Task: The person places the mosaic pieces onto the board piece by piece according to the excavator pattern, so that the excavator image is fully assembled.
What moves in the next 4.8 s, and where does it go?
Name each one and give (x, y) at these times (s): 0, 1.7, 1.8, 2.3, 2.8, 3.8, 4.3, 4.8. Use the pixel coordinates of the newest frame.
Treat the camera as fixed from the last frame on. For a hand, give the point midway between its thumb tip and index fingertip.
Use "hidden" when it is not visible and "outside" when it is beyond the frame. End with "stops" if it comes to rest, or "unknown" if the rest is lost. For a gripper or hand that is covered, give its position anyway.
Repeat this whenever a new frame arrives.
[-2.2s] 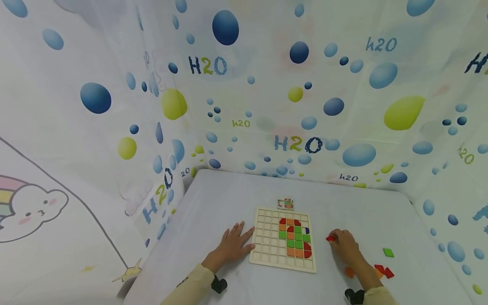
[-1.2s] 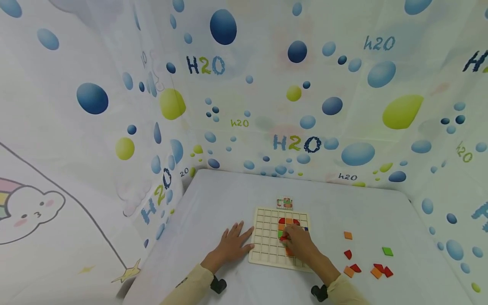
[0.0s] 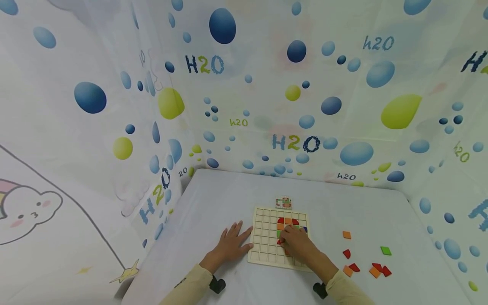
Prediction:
red quarter-circle tile: (347, 253) (347, 253) (347, 253) (346, 252) (339, 252) (317, 240) (285, 245) (281, 248)

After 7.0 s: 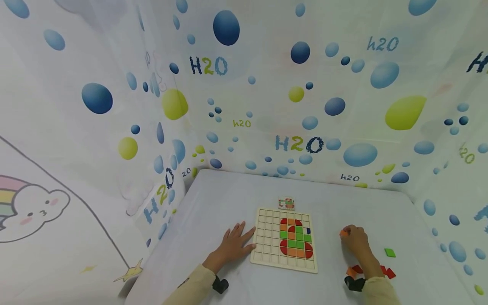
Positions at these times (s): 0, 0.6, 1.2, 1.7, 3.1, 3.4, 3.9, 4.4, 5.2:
orange square tile: (344, 234) (331, 226) (284, 224) (277, 226) stops
green square tile: (390, 252) (390, 252) (390, 252) (390, 252) (390, 252) (390, 252) (385, 251) (381, 249) (344, 229)
right hand: (338, 234) (325, 227) (278, 224) (269, 228) (285, 231) (318, 233) (380, 246) (374, 248) (338, 228)

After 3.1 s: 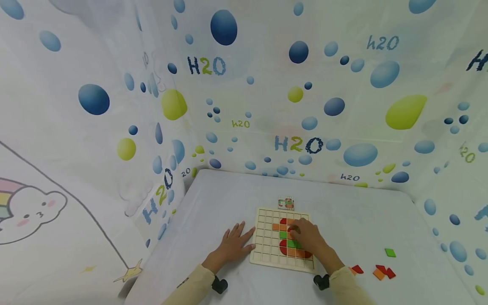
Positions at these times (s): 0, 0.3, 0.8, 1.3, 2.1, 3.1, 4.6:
green square tile: (390, 252) (390, 252) (386, 251) (381, 249) (344, 229) (275, 221) (267, 228)
right hand: (285, 231) (318, 233) (380, 246) (374, 248) (337, 228) (268, 222) (260, 229)

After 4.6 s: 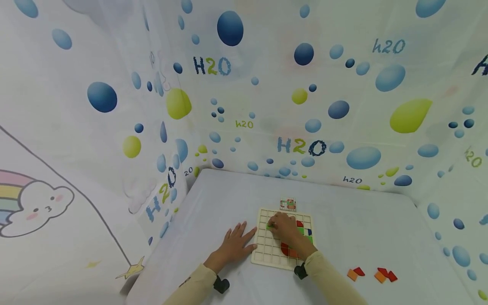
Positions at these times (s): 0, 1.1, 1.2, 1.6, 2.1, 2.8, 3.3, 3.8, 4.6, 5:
orange square tile: (352, 274) hidden hidden hidden (334, 266) (333, 262) stops
red quarter-circle tile: (393, 276) (393, 276) (393, 276) (393, 276) (393, 276) hidden hidden (383, 256) (353, 246) (340, 236)

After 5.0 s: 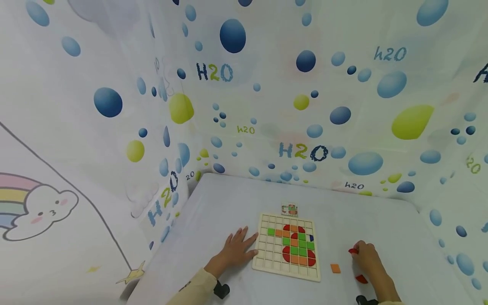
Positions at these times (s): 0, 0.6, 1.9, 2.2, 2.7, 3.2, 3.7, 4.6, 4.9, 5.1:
orange square tile: (335, 269) (335, 269) (335, 269) (335, 269) (335, 269) (335, 269) (334, 265) (323, 238) (318, 231) (309, 228)
red quarter-circle tile: (342, 242) (324, 228) (263, 231) stops

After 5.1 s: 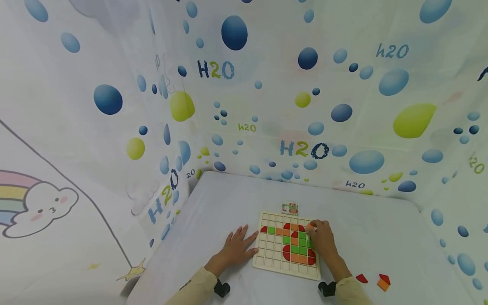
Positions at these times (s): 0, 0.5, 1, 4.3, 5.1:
orange square tile: (310, 227) (271, 232) (263, 235) stops
red quarter-circle tile: (385, 279) (385, 279) (385, 279) (375, 265) (369, 261)
right hand: (303, 226) (264, 232) (256, 239) (369, 266) unknown

